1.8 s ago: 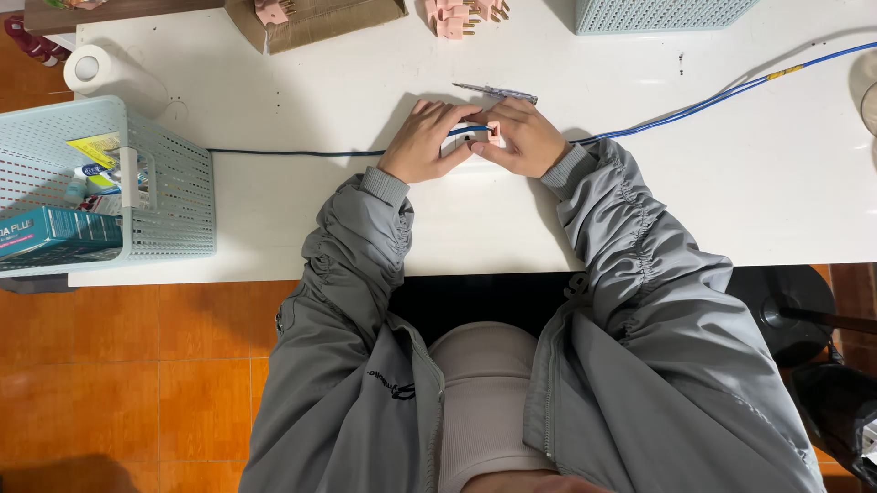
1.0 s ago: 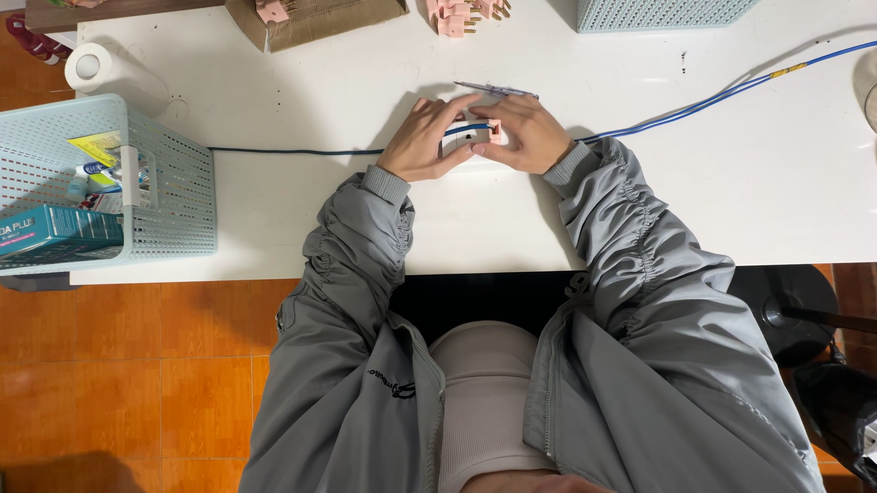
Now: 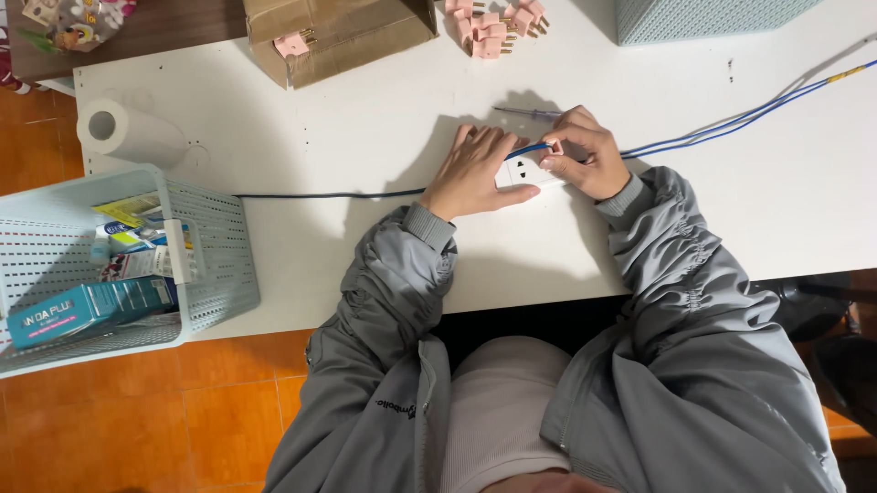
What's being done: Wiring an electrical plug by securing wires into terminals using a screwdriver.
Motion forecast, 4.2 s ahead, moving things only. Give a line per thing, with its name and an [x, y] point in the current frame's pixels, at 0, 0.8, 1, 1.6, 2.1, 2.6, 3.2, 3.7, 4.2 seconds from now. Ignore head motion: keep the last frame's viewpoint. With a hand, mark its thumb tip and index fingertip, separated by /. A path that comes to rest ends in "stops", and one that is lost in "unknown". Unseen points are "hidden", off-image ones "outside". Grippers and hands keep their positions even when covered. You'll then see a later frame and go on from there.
pink electrical plug: [555, 148] [547, 105] [529, 105] [515, 107] [514, 103] [514, 105] [534, 122] [538, 127] [522, 147]
dark blue cable: [370, 194] [371, 161] [374, 159] [367, 162] [369, 161] [370, 160] [373, 163] [371, 159] [364, 153]
white socket box with blue wires: [532, 170] [553, 195] [555, 193] [618, 101] [650, 105] stops
clear-handled screwdriver: [532, 112] [532, 112] [532, 112] [532, 112] [532, 112] [533, 97] [568, 86] [567, 103] [532, 144]
left hand: [537, 196]/[520, 148] [505, 119]/[514, 121] [487, 118]/[496, 119] [478, 117]/[482, 121] [474, 116]/[479, 116] [473, 118]/[480, 120] [491, 130]/[497, 133] [505, 130]/[497, 131] [518, 152]/[516, 141]
right hand: [538, 162]/[541, 145] [536, 199]/[551, 107] [531, 198]/[536, 133] [575, 106]/[604, 45] [533, 154]/[539, 120] [531, 112]/[542, 98] [571, 100]/[560, 89] [535, 124]/[539, 120] [517, 157]/[525, 141]

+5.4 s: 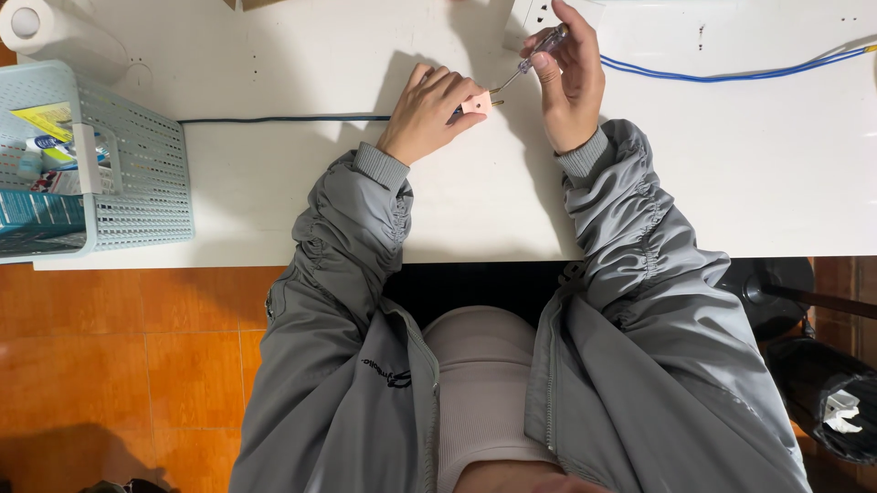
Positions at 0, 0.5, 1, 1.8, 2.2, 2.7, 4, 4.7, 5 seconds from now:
clear-handled screwdriver: [534, 55] [512, 78] [492, 98] [495, 87] [497, 97] [506, 89] [501, 88] [502, 90] [506, 85]

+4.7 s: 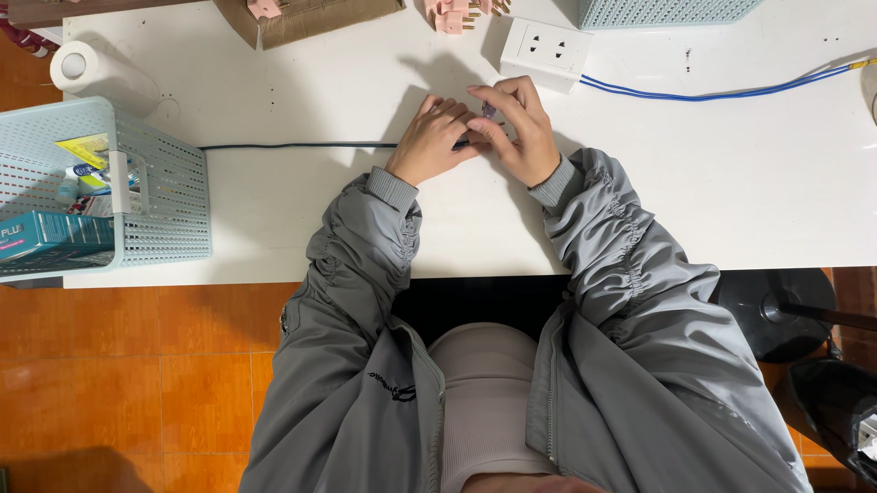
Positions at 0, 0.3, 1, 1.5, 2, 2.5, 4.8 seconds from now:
pink electrical plug: [478, 134] [480, 134] [482, 132] [482, 132] [480, 132] [480, 133] [452, 108]
dark blue cable: [326, 145] [327, 145] [326, 145] [326, 145] [325, 145] [325, 145] [305, 134]
clear-handled screwdriver: [488, 110] [491, 104] [495, 102] [497, 100] [493, 104] [494, 103] [517, 127]
left hand: [482, 142]/[475, 126] [484, 145]/[476, 125] [485, 144]/[469, 131] [482, 144]/[470, 132] [481, 143]/[474, 129] [485, 143]/[474, 130] [429, 91]/[425, 110]
right hand: [478, 117]/[475, 88] [481, 113]/[480, 76] [490, 107]/[485, 76] [491, 108]/[488, 74] [482, 110]/[482, 79] [485, 110]/[484, 80] [488, 117]/[483, 101]

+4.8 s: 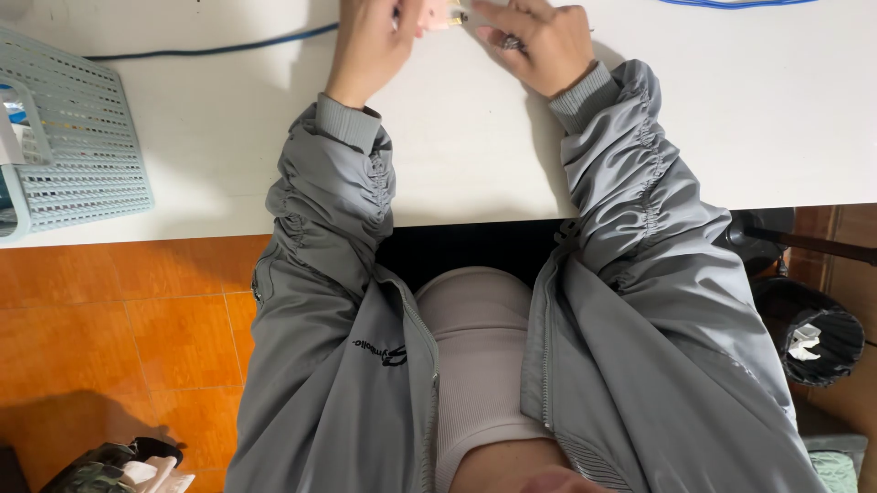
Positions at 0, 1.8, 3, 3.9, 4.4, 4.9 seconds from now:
pink electrical plug: [438, 14] [476, 55] stops
dark blue cable: [247, 47] [276, 49] [281, 55] stops
clear-handled screwdriver: [518, 42] [518, 24] [520, 40] stops
left hand: outside/[404, 16] [472, 45]/[462, 24] [473, 68]/[464, 61] stops
right hand: [483, 27]/[477, 5] [499, 31]/[504, 28] [492, 52]/[480, 40] stops

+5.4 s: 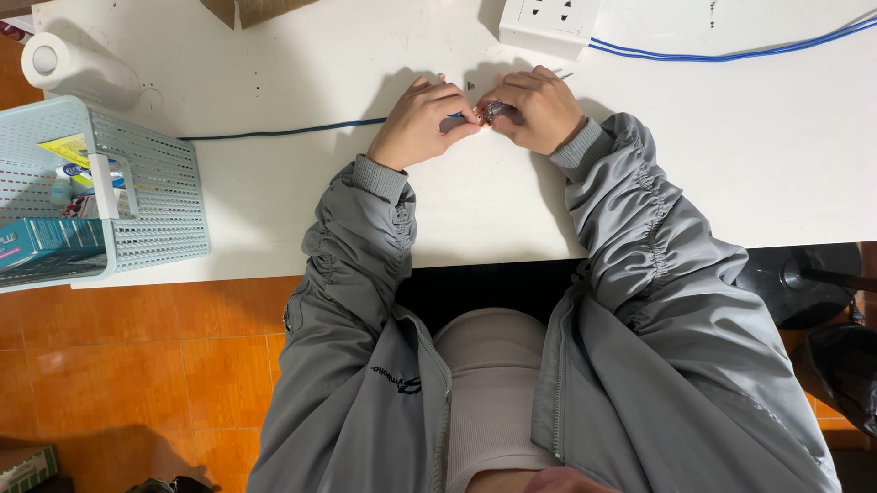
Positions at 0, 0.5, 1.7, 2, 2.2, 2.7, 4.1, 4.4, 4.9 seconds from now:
left hand: [480, 128]/[472, 122] [477, 126]/[467, 118] [476, 127]/[463, 115] [476, 127]/[464, 116] [476, 129]/[467, 113] [465, 101]/[464, 101] [471, 112]/[470, 102] stops
right hand: [495, 116]/[483, 107] [491, 125]/[484, 113] [487, 129]/[483, 117] [492, 123]/[489, 119] [486, 127]/[483, 112] [487, 102]/[495, 96] [485, 104]/[497, 103] [486, 112]/[486, 95] [482, 129]/[495, 103]

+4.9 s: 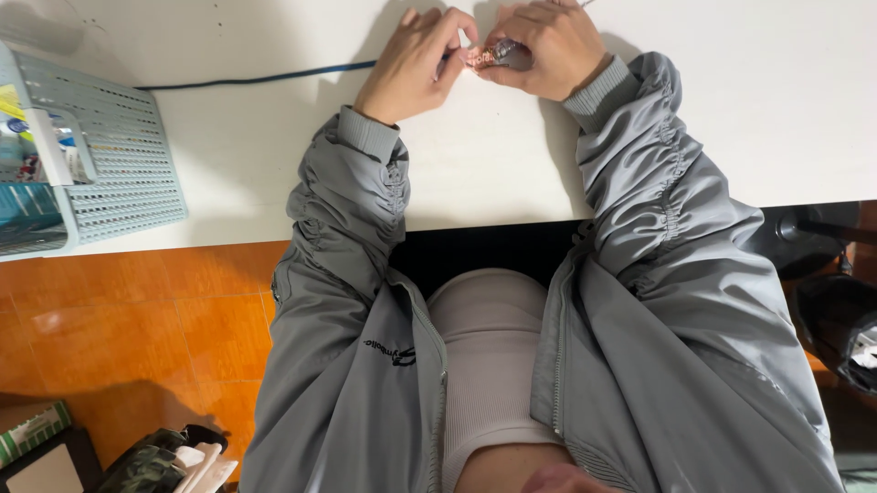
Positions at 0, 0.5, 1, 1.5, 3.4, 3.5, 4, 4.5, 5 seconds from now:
clear-handled screwdriver: [518, 44] [517, 42] [513, 48] [513, 48] hidden [503, 21] [502, 23] [501, 23] [513, 2]
left hand: [462, 50]/[469, 42] [473, 51]/[469, 38] [464, 54]/[467, 42] [462, 55]/[468, 44] [490, 67]/[476, 50] stops
right hand: [479, 72]/[494, 41] [477, 70]/[491, 39] [479, 69]/[481, 54] [481, 70]/[478, 51] unknown

